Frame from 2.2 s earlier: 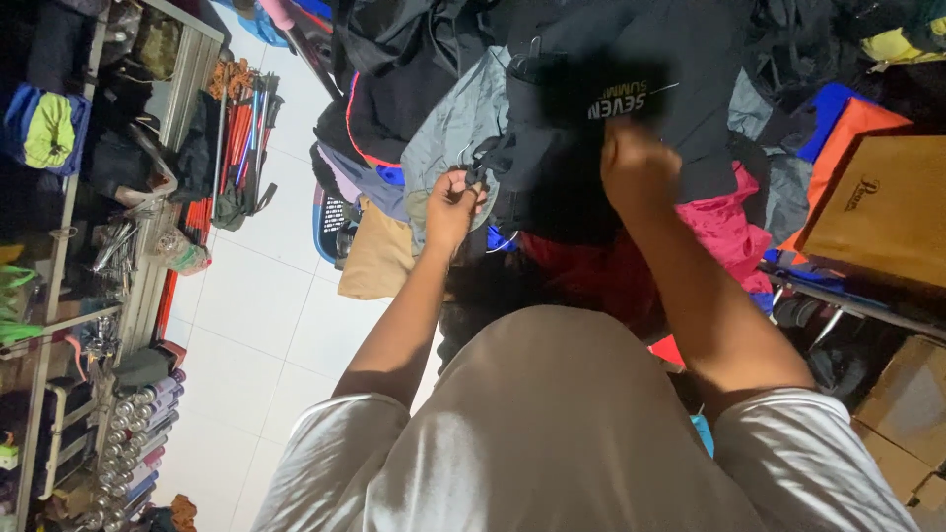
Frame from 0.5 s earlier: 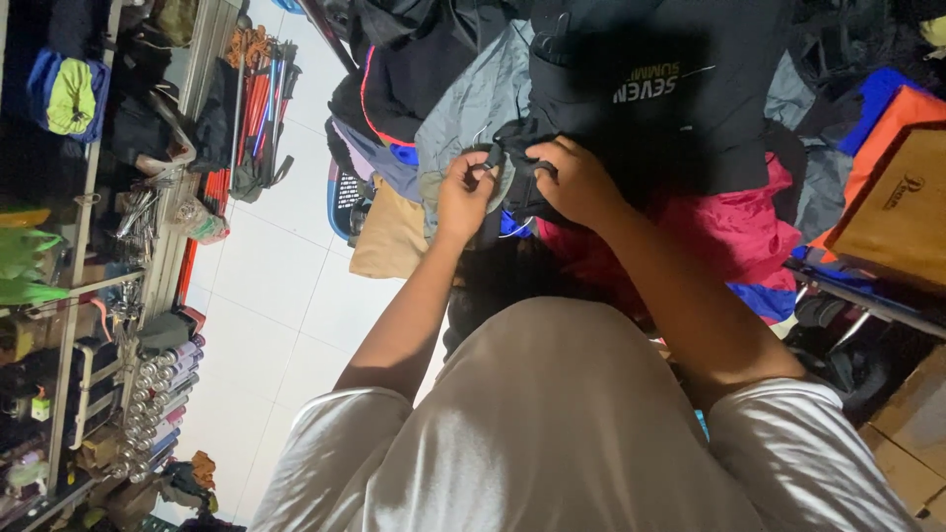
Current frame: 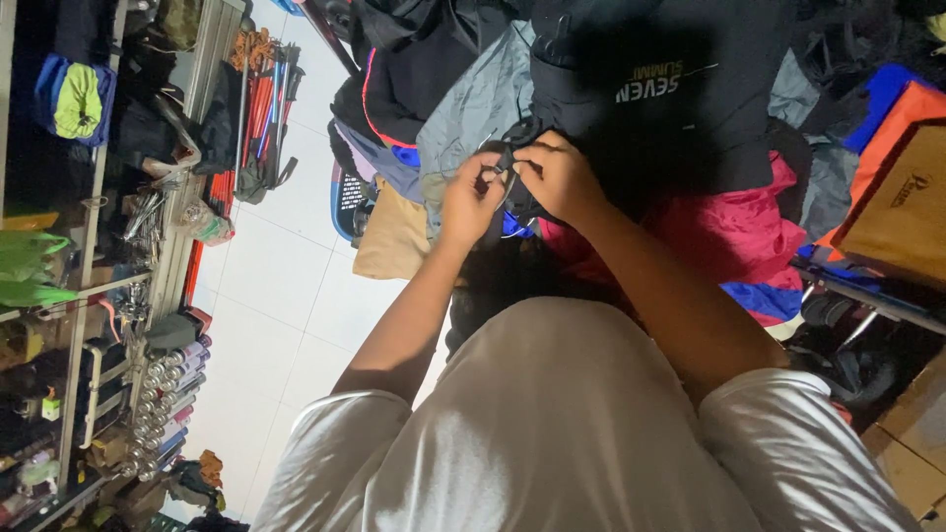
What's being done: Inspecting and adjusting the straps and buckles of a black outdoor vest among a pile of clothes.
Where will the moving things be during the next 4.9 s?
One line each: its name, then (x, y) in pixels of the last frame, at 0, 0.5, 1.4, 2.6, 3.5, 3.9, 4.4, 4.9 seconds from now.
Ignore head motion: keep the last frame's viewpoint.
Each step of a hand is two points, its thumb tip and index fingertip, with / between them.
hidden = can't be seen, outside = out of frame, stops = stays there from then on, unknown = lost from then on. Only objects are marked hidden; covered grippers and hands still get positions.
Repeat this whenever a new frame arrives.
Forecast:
black Seven Summits vest with hanger: (641, 96) (643, 97) (644, 98) (644, 102) (653, 103) stops
left hand: (497, 181)/(496, 162) (509, 181)/(509, 162) (513, 181)/(508, 161) (501, 163)/(504, 170) (514, 173)/(509, 165) (511, 175)/(506, 169) (517, 187)/(512, 179) (515, 185)/(508, 178)
right hand: (525, 165)/(515, 162) (525, 162)/(523, 155) (542, 156)/(534, 153) (532, 171)/(518, 160) (533, 164)/(536, 160) (546, 164)/(544, 163) (542, 171)/(544, 168) (533, 170)/(538, 166)

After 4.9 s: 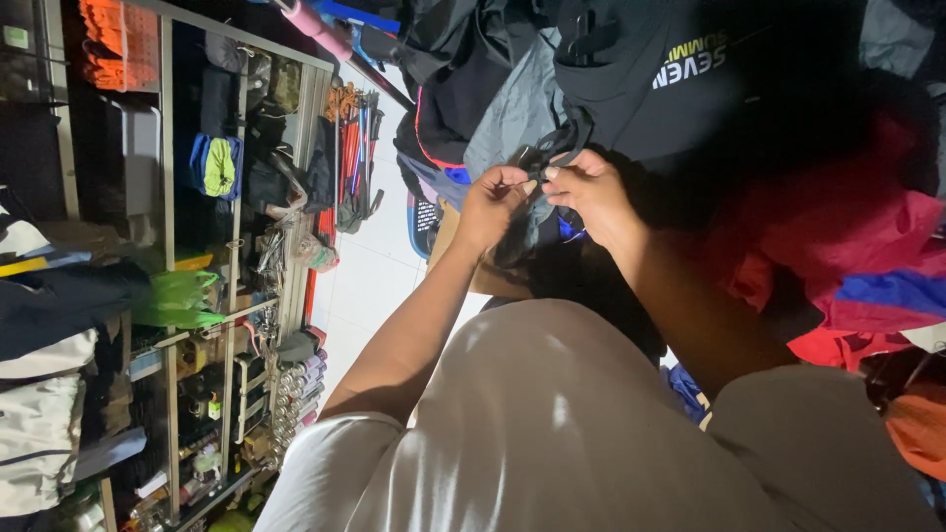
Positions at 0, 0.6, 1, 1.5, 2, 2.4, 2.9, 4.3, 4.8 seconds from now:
black Seven Summits vest with hanger: (677, 83) (685, 74) (694, 75) (679, 81) (678, 80) (673, 82) (663, 76) stops
left hand: (531, 187)/(525, 181) (512, 187)/(512, 171) (529, 168)/(538, 153) (547, 153)/(556, 147) (554, 178)/(553, 156) (542, 171)/(549, 156) (544, 166)/(548, 156) (537, 161)/(541, 153) (541, 163)/(537, 158)
right hand: (548, 170)/(555, 165) (546, 177)/(573, 142) (555, 166)/(555, 165) (588, 150)/(580, 142) (602, 111)/(608, 109) (612, 111)/(614, 107) (606, 119)/(616, 119) (575, 155)/(567, 145) (566, 159)/(554, 153)

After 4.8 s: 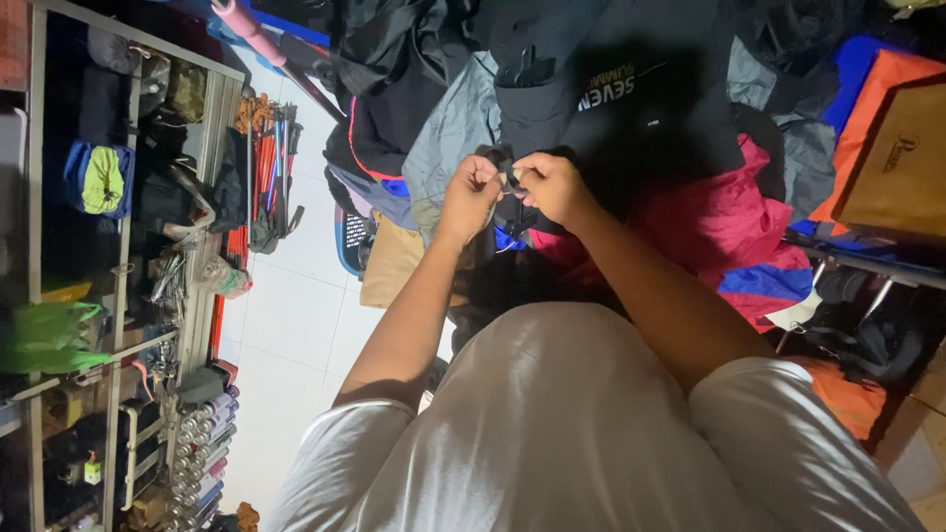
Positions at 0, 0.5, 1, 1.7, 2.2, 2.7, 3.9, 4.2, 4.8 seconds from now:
left hand: (501, 178)/(496, 173) (500, 179)/(505, 169) (505, 183)/(509, 172) (504, 186)/(510, 174) (507, 184)/(508, 176) (501, 184)/(507, 175) (504, 189)/(502, 187) (476, 188)/(480, 187) (476, 184)/(473, 186)
right hand: (524, 174)/(512, 169) (527, 174)/(519, 169) (529, 178)/(517, 170) (526, 175)/(523, 173) (529, 175)/(520, 173) (527, 176)/(520, 166) (507, 166)/(517, 166) (527, 152)/(532, 156) (528, 162)/(538, 160)

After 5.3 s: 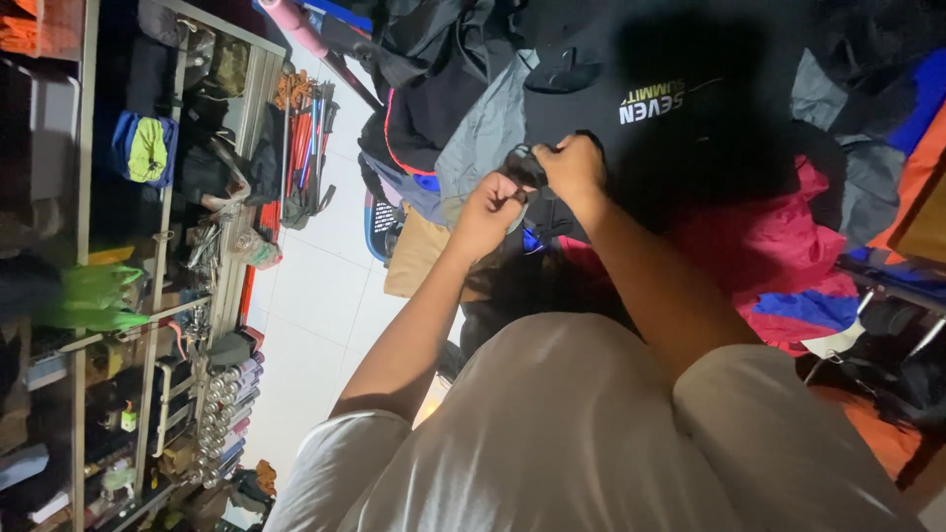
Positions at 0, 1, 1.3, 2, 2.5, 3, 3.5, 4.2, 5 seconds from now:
black Seven Summits vest with hanger: (645, 115) (630, 103) (627, 100) (635, 103) (624, 102) (626, 89) (618, 108) (592, 100) (538, 53)
left hand: (521, 195)/(515, 198) (540, 154)/(525, 141) (542, 149)/(526, 145) (563, 160)/(557, 145) (541, 135)/(530, 135) (520, 154)/(520, 148) (519, 206)/(499, 188) (501, 177)/(500, 186) (364, 101)/(335, 72)
right hand: (543, 145)/(558, 147) (563, 170)/(565, 185) (560, 168)/(557, 174) (573, 157)/(565, 167) (554, 168)/(557, 178) (566, 161)/(566, 159) (610, 166)/(606, 157) (618, 214)/(613, 206) (832, 68)/(817, 31)

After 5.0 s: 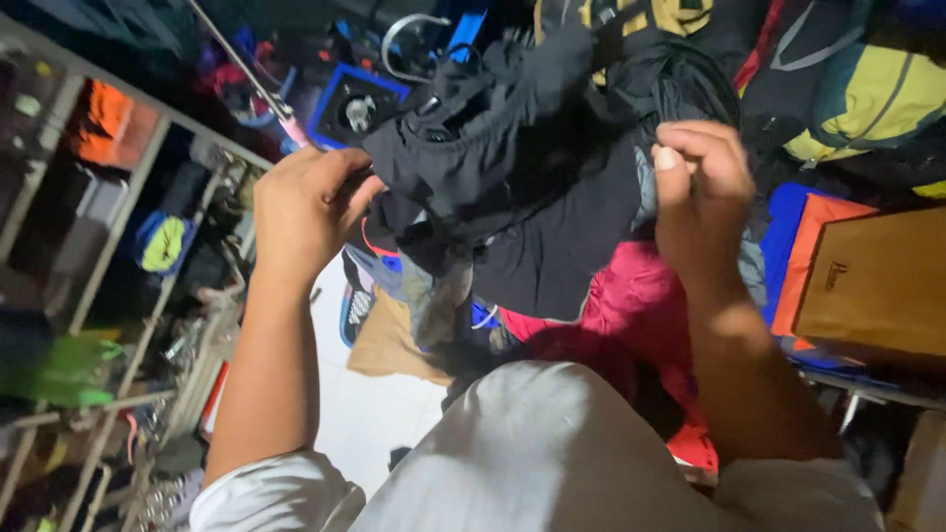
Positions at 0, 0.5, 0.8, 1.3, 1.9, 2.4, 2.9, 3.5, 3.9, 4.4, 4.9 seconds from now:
black Seven Summits vest with hanger: (495, 155) (469, 204) (461, 252) (502, 253) (614, 300) (693, 324) (705, 371) (649, 323) (678, 306) (654, 335) (668, 331)
left hand: (383, 181)/(367, 163) (364, 199)/(350, 179) (361, 212)/(359, 198) (410, 242)/(410, 219) (538, 275)/(539, 256) (599, 301)/(605, 279) (580, 310)/(618, 284) (550, 224)/(578, 200) (534, 175)/(602, 137) (604, 239)/(610, 218) (620, 266)/(620, 252)
right hand: (654, 158)/(648, 142) (477, 202)/(493, 147) (504, 222)/(509, 174) (484, 267)/(497, 249) (614, 351)/(610, 340) (704, 374)/(699, 356) (927, 384)/outside outside outside (874, 473)/(884, 453) (717, 380)/(753, 373)

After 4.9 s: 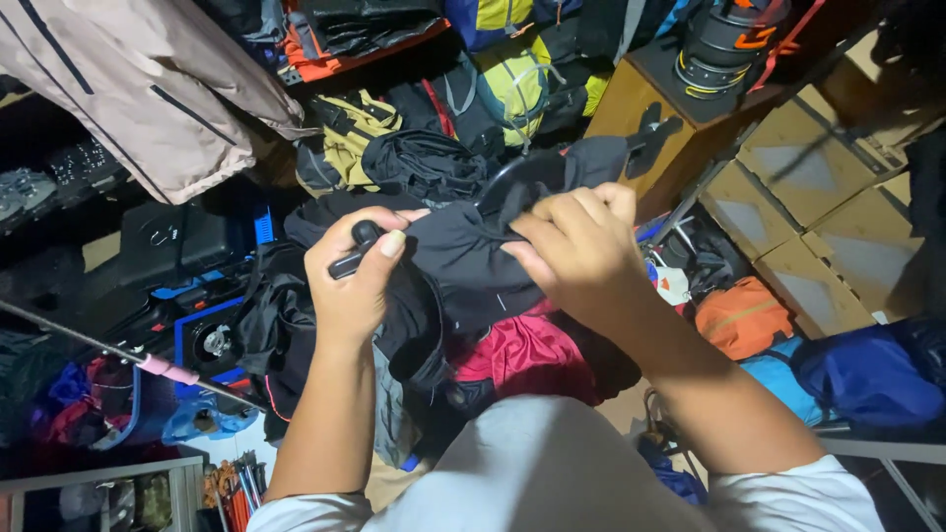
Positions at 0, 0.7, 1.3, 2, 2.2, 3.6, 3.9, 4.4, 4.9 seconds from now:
black Seven Summits vest with hanger: (488, 251) (472, 213) (532, 97) (573, 90) (574, 110) (415, 270) (418, 260) stops
left hand: (409, 227)/(408, 224) (340, 161)/(352, 151) outside outside (386, 26)/(407, 62) (305, 281)/(295, 316) (386, 299)/(376, 298) (524, 282)/(527, 287) (516, 276)/(521, 280)
right hand: (497, 239)/(512, 225) (538, 286)/(531, 294) (586, 349)/(575, 322) (739, 302)/(735, 284) (739, 232)/(771, 196) (552, 301)/(550, 300) (532, 296)/(540, 299) (535, 291)/(531, 291) (534, 289)/(532, 294)

